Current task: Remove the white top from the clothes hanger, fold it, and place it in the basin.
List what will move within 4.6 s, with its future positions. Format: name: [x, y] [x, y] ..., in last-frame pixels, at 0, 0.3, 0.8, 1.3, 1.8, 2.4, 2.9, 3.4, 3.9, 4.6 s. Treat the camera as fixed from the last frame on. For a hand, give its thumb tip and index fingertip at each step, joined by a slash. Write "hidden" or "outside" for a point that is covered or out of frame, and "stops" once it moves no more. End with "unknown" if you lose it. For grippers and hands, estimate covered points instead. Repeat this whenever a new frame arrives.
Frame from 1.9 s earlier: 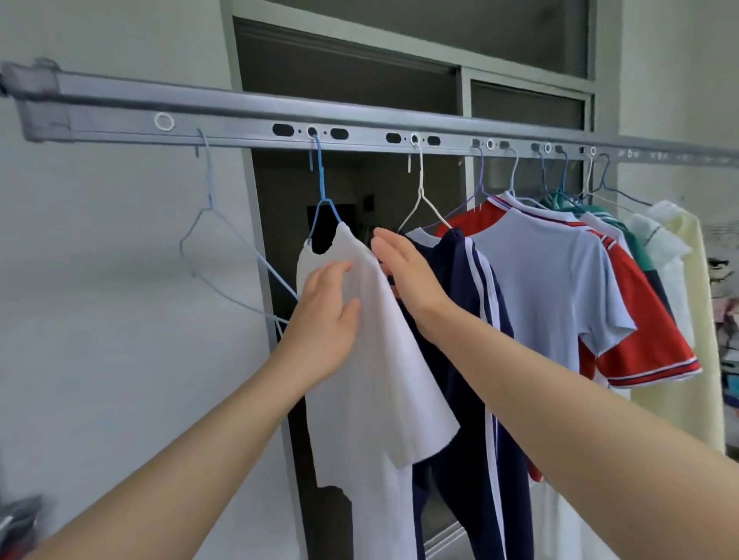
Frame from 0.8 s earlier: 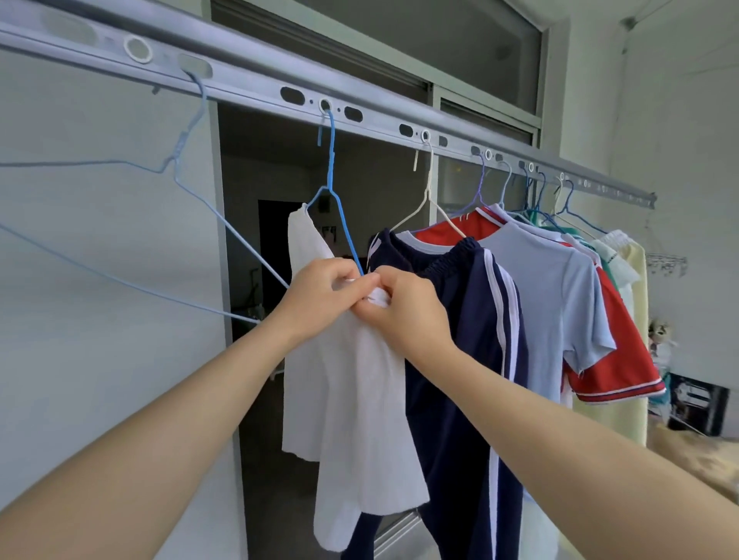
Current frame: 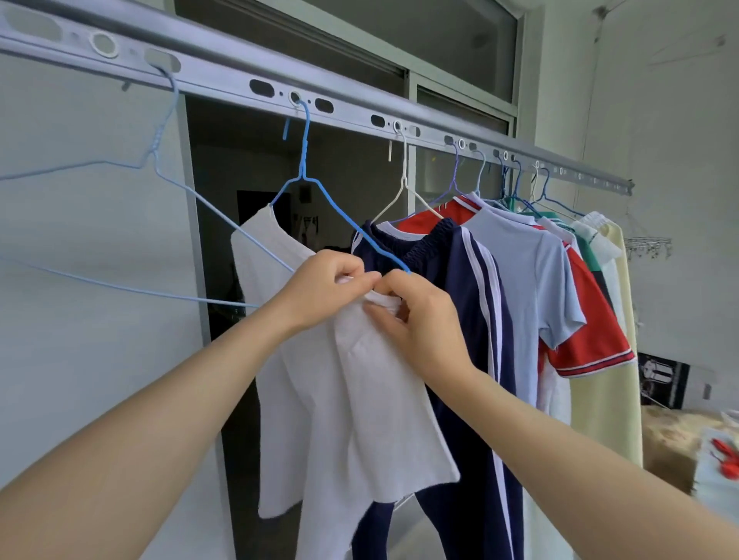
white top with sunflower print: [341, 398] [336, 411] [341, 502] outside outside outside outside outside [696, 550] outside
left hand: [380, 274]/[344, 291] [362, 257]/[329, 278] [358, 368]/[322, 363] [369, 463]/[341, 442] [419, 480]/[399, 467] [517, 475]/[516, 463] [612, 479]/[614, 485] [613, 437]/[596, 440] [612, 437]/[618, 443] [638, 459]/[620, 451]
right hand: [374, 306]/[379, 301] [381, 286]/[371, 253] [355, 377]/[342, 374] [387, 513]/[397, 512] [524, 498]/[534, 517] [670, 469]/[700, 491] outside outside outside outside

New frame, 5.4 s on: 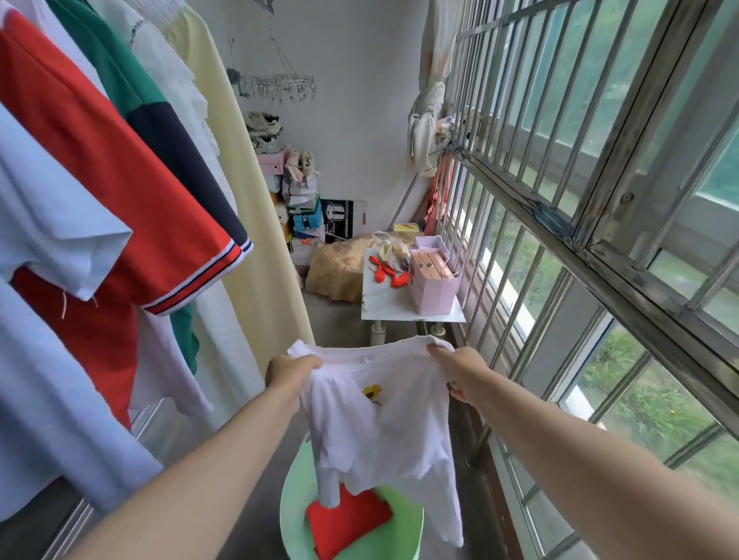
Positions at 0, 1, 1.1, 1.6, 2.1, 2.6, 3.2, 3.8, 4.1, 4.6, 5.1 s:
white top with sunflower print: [381, 421] [373, 439] [371, 441] [377, 448] [368, 427] [365, 409] [373, 381] [361, 442] [366, 433] [362, 461] [361, 449]
left hand: [325, 360]/[311, 362] [366, 347]/[367, 348] [379, 343]/[381, 351] [367, 369]/[372, 370] [356, 346]/[352, 339] [358, 322]/[368, 309] [310, 232]/[341, 238] [360, 398]/[357, 384] [333, 386]/[321, 351] [347, 416]/[337, 372] [343, 409]/[337, 392]
right hand: [429, 345]/[438, 369] [385, 336]/[386, 365] [380, 334]/[382, 365] [389, 323]/[372, 354] [407, 363]/[396, 349] [397, 384]/[389, 356] [397, 338]/[375, 336] [404, 390]/[404, 393] [403, 391]/[406, 353] [410, 411]/[410, 386] [405, 399]/[411, 392]

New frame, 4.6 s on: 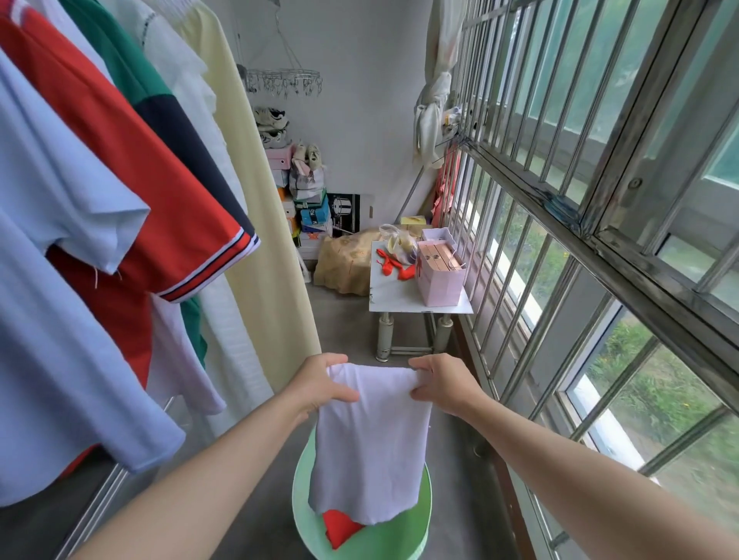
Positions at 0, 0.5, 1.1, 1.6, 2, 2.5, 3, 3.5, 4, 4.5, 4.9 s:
white top with sunflower print: [371, 441] [370, 430] [374, 428] [379, 416] [372, 390] [374, 398] [369, 422] [369, 417] [355, 431] [359, 448] [390, 438]
left hand: [356, 398]/[346, 357] [352, 391]/[346, 376] [366, 351]/[350, 358] [345, 340]/[340, 347] [330, 297]/[368, 323] [351, 375]/[347, 353] [319, 395]/[338, 359] [326, 400]/[332, 371] [326, 403]/[338, 383] [309, 413]/[322, 407] [297, 402]/[292, 393]
right hand: [417, 394]/[418, 370] [413, 383]/[418, 375] [420, 350]/[409, 358] [409, 385]/[398, 393] [417, 340]/[398, 351] [404, 364]/[408, 352] [425, 404]/[397, 368] [437, 389]/[414, 384] [393, 433]/[412, 421] [402, 419]/[418, 419] [387, 378]/[396, 386]

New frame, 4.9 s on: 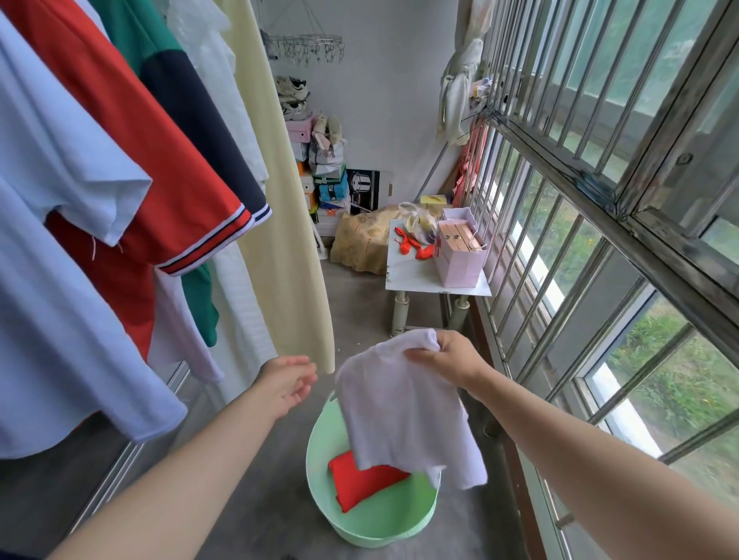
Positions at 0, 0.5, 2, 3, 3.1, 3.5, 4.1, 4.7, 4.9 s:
white top with sunflower print: [406, 410] [371, 394] [341, 373] [360, 375] [361, 377] [358, 396] [374, 386] [388, 343] [388, 359]
left hand: [316, 371]/[311, 361] [339, 328]/[371, 356] [329, 351]/[343, 335] [329, 325]/[333, 316] [330, 327]/[333, 314] [329, 337]/[322, 327] [349, 386]/[363, 365] [334, 417]/[349, 382] [337, 389]/[355, 367]
right hand: [406, 352]/[415, 360] [368, 397]/[363, 383] [384, 350]/[372, 342] [399, 342]/[387, 322] [390, 337]/[379, 318] [391, 351]/[364, 368] [401, 325]/[383, 333] [431, 297]/[416, 302] [426, 307]/[405, 307]

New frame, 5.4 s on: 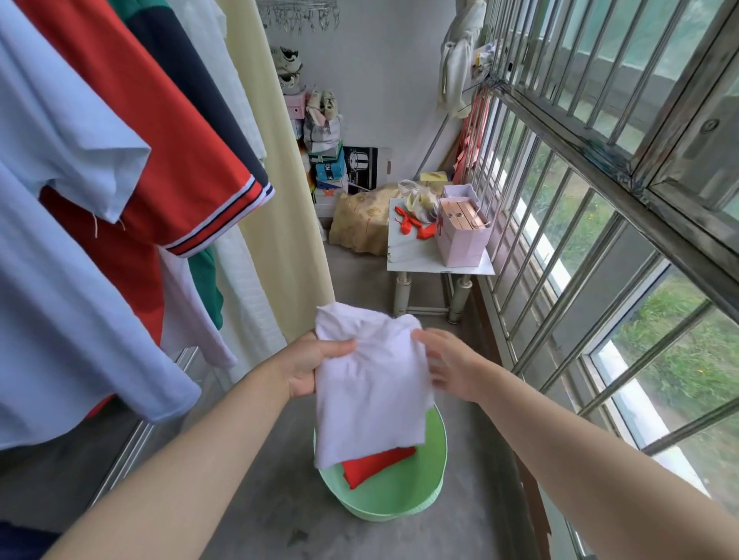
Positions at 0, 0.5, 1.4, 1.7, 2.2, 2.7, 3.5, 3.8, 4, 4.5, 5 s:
white top with sunflower print: [372, 383] [348, 352] [379, 381] [392, 406] [387, 463] [368, 447] [372, 454] stops
left hand: [358, 346]/[364, 337] [318, 318]/[334, 322] [357, 342]/[359, 343] [372, 393]/[376, 391] [375, 455]/[369, 445] [365, 458]/[351, 448] [364, 463]/[349, 452] [359, 460]/[353, 452] [354, 457]/[334, 451] [353, 470]/[358, 439] [354, 458]/[360, 453]
right hand: [407, 333]/[409, 336] [403, 368]/[378, 415] [422, 370]/[412, 363] [425, 390]/[423, 381] [416, 443]/[407, 438] [388, 440]/[393, 428] [389, 439]/[392, 437] [389, 437]/[390, 433] [390, 440]/[393, 422] [388, 446]/[376, 427] [386, 455]/[371, 450]

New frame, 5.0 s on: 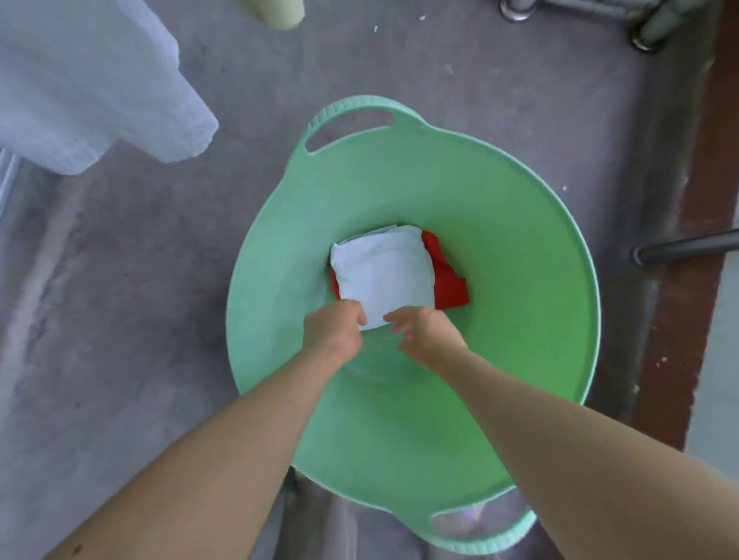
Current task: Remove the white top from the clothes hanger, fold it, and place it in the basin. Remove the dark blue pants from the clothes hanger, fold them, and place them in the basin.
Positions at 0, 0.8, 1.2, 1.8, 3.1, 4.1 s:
left hand: [343, 324]/[361, 311] outside/[205, 545] unknown
right hand: [415, 338]/[385, 314] outside unknown

